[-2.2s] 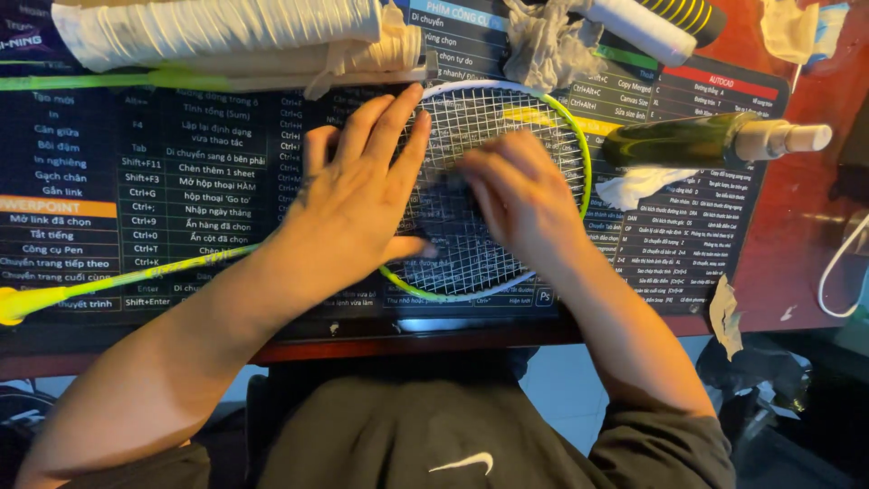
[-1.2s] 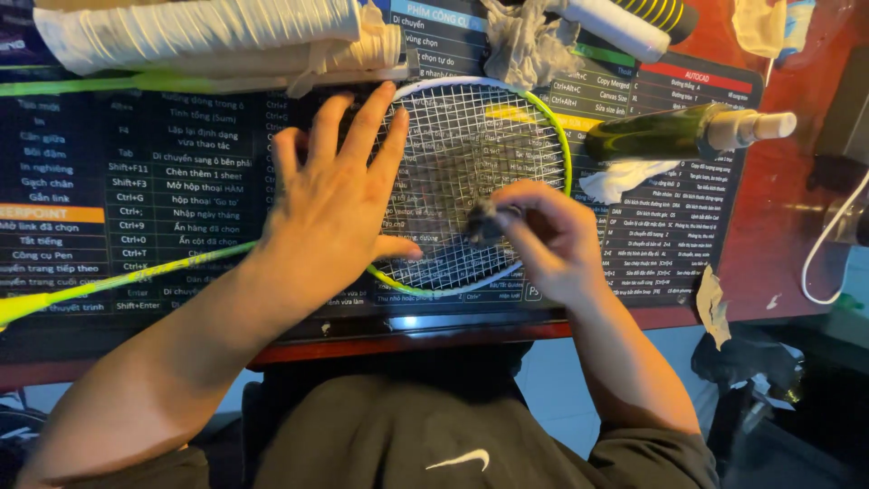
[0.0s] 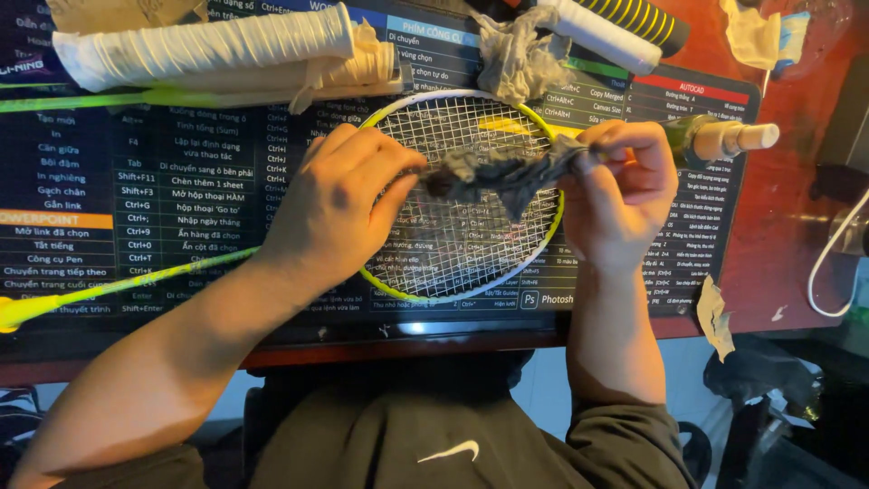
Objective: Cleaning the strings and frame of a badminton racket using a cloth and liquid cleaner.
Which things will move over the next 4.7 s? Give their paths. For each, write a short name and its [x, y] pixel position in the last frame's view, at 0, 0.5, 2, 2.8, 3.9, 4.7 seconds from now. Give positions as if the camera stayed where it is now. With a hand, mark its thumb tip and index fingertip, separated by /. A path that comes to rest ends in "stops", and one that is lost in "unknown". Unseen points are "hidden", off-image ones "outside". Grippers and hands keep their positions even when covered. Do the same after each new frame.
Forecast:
dark soiled cloth: [502, 174] [461, 208] [465, 223] [435, 147] [438, 245] [425, 182]
left hand: [413, 186]/[414, 170] [440, 205]/[450, 181] [438, 249]/[419, 114] [431, 252]/[420, 110] [417, 260]/[418, 115] [422, 261]/[414, 113]
right hand: [587, 163]/[604, 151] [465, 227]/[470, 203] [493, 251]/[478, 227] [447, 177]/[442, 148] [454, 262]/[437, 244] [450, 208]/[431, 182]

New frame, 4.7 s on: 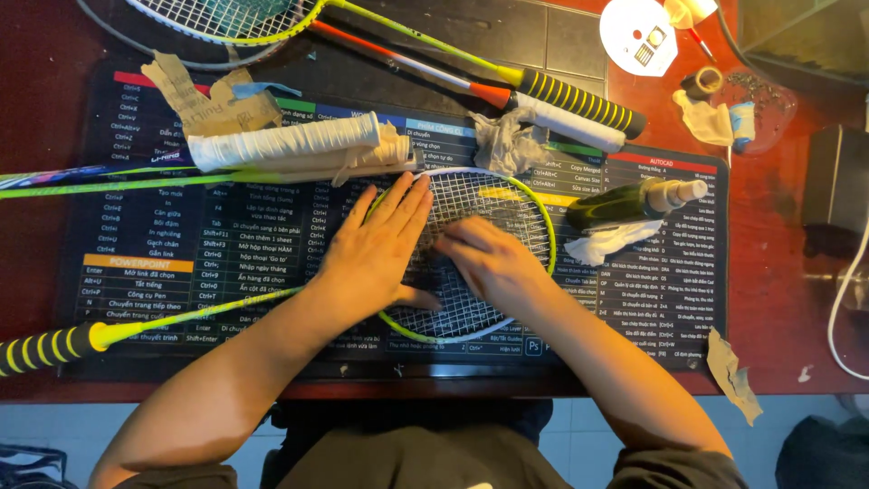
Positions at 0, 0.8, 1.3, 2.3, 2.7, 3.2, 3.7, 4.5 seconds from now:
dark soiled cloth: [434, 243] [447, 289] [441, 260] [443, 247] [449, 244] [460, 273] [453, 224] [460, 216]
right hand: [455, 264]/[439, 243] [460, 316]/[452, 284] [458, 270]/[448, 250] [460, 259]/[447, 241] [469, 260]/[454, 241] [477, 285]/[465, 266] [467, 234]/[459, 215] [466, 225]/[461, 209]

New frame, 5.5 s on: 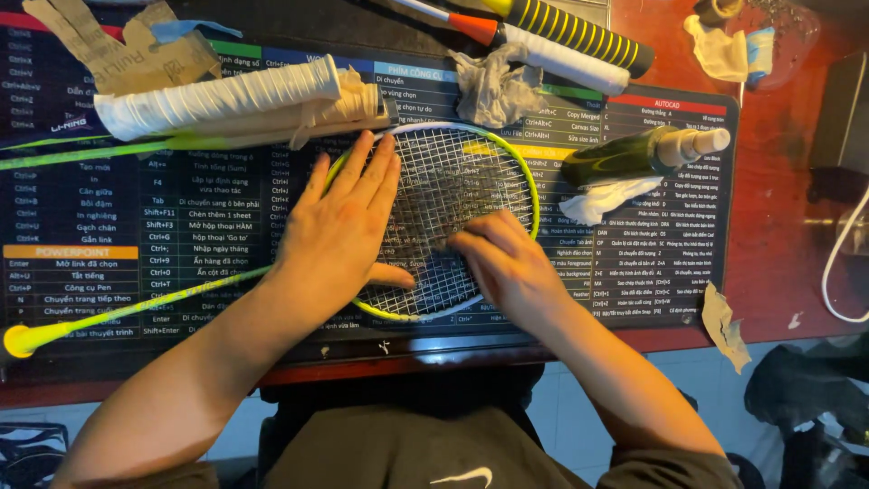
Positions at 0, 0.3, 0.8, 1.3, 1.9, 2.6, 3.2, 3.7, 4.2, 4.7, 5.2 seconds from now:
dark soiled cloth: [452, 242] [432, 171] [452, 248] [456, 202] [469, 236] [467, 155] [478, 234] [474, 211] [466, 168] [481, 263] [474, 158]
right hand: [464, 258]/[452, 238] [445, 182]/[435, 162] [474, 271]/[458, 248] [467, 210]/[460, 192] [488, 263]/[474, 239] [473, 167]/[464, 146] [504, 260]/[485, 231] [484, 228]/[476, 207] [472, 188]/[469, 161] [499, 283]/[485, 257] [482, 180]/[479, 161]

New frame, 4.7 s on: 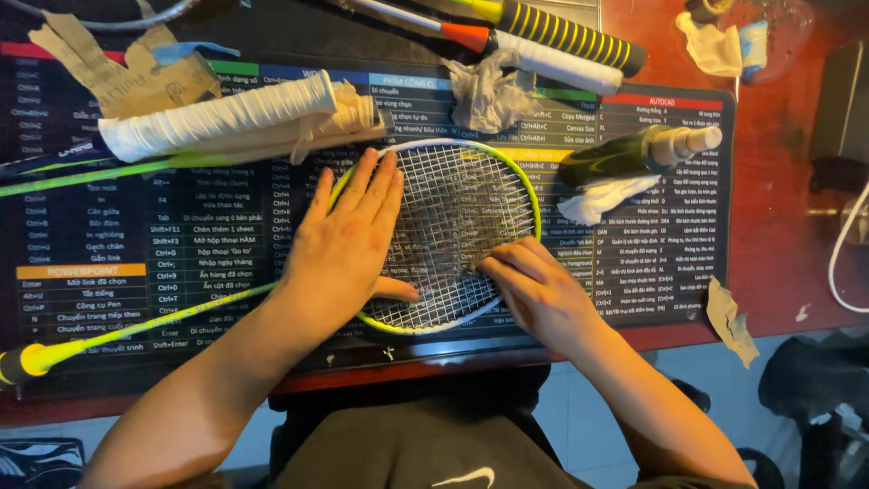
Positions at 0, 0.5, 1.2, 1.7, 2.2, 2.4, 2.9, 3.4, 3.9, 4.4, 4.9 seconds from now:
dark soiled cloth: [478, 265] [466, 161] [486, 219] [487, 223] [507, 247] [486, 237] [438, 212] [426, 212] [418, 193] [422, 138] [412, 103]
light gray crumpled cloth: [489, 94] [489, 94] [489, 94] [489, 94] [489, 94] [489, 94] [489, 94] [489, 94] [489, 94] [486, 97] [459, 215]
left hand: [415, 302]/[394, 168] [414, 305]/[397, 171] [412, 305]/[396, 174] [417, 304]/[396, 172] [416, 303]/[401, 178] [454, 294]/[436, 200] [425, 224]/[421, 208] [407, 210]/[419, 196] [409, 208]/[415, 174] [414, 215]/[395, 116] [448, 247]/[448, 182]
right hand: [497, 284]/[482, 259] [475, 182]/[472, 164] [495, 232]/[490, 212] [497, 230]/[494, 214] [518, 244]/[512, 221] [493, 236]/[484, 196] [499, 220]/[494, 191] [613, 189]/[521, 176] [523, 195]/[529, 172] [482, 140]/[479, 112] [471, 218]/[471, 205]

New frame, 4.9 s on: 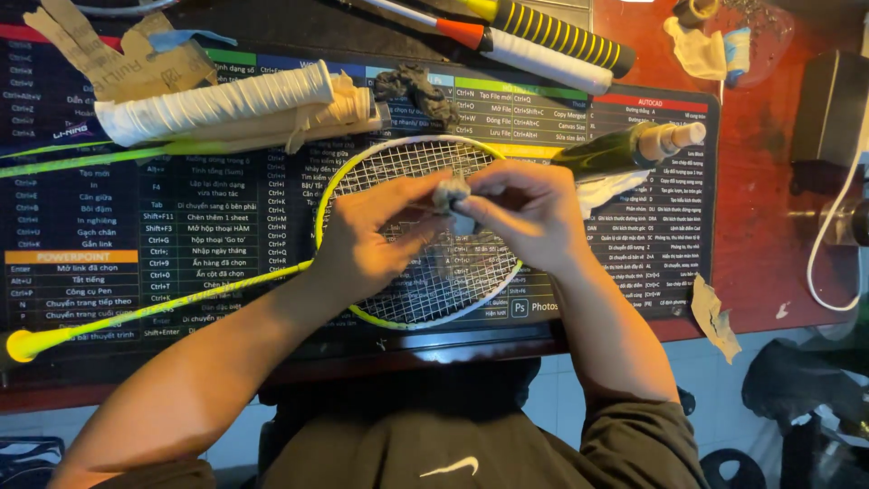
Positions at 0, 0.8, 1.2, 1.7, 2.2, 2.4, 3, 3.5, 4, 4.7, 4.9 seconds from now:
light gray crumpled cloth: [455, 202] [428, 197] [418, 196] [423, 194] [423, 196] [421, 196] [423, 199] [435, 205] [484, 212] [358, 289] [377, 239]
green spray bottle: [626, 149] [625, 143] [528, 171] [472, 211] [479, 220] [477, 225] [585, 131] stops
left hand: [445, 232]/[446, 168] [412, 192]/[403, 189] [403, 190]/[391, 173] [408, 200]/[401, 173] [407, 198]/[400, 174] [407, 200]/[400, 176] [402, 201]/[398, 181] [411, 218]/[409, 185] [366, 226]/[359, 168] [375, 163]/[342, 168] [373, 159]/[341, 162]
right hand: [467, 205]/[467, 193] [600, 147]/[700, 66] [492, 185]/[534, 114] [452, 250]/[452, 172] [453, 249]/[449, 189] [457, 255]/[448, 192] [589, 135]/[643, 75] [450, 241]/[454, 183] [470, 216]/[470, 195] [399, 335]/[351, 302] [402, 258]/[372, 238]

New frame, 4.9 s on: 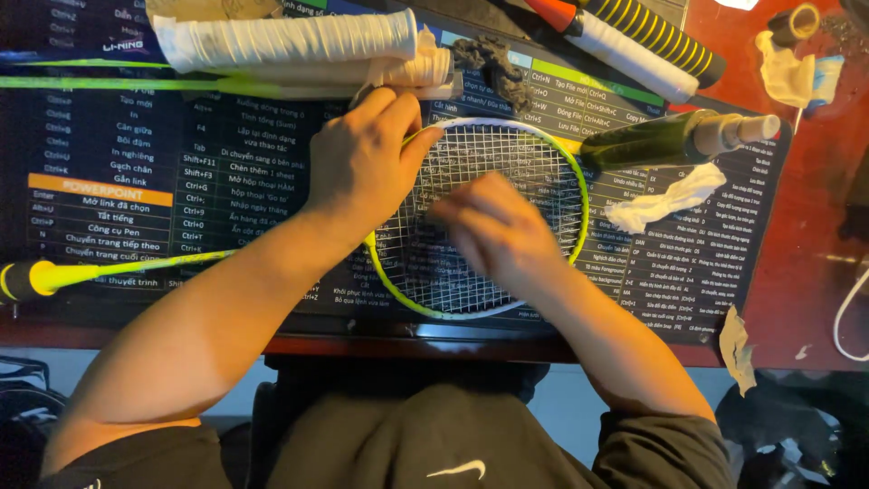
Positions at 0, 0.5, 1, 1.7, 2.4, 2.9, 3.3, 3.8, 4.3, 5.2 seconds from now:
light gray crumpled cloth: [434, 217] [406, 221] [419, 186] [409, 268] [404, 291] [408, 284] [410, 280] [438, 142] [447, 257] [442, 183]
right hand: [454, 241]/[430, 216] [436, 238]/[410, 222] [434, 223]/[408, 191] [430, 293]/[404, 269] [432, 320]/[403, 291] [424, 202]/[400, 180] [440, 316]/[410, 289] [451, 170]/[437, 151] [461, 294]/[442, 275] [460, 204]/[449, 181]

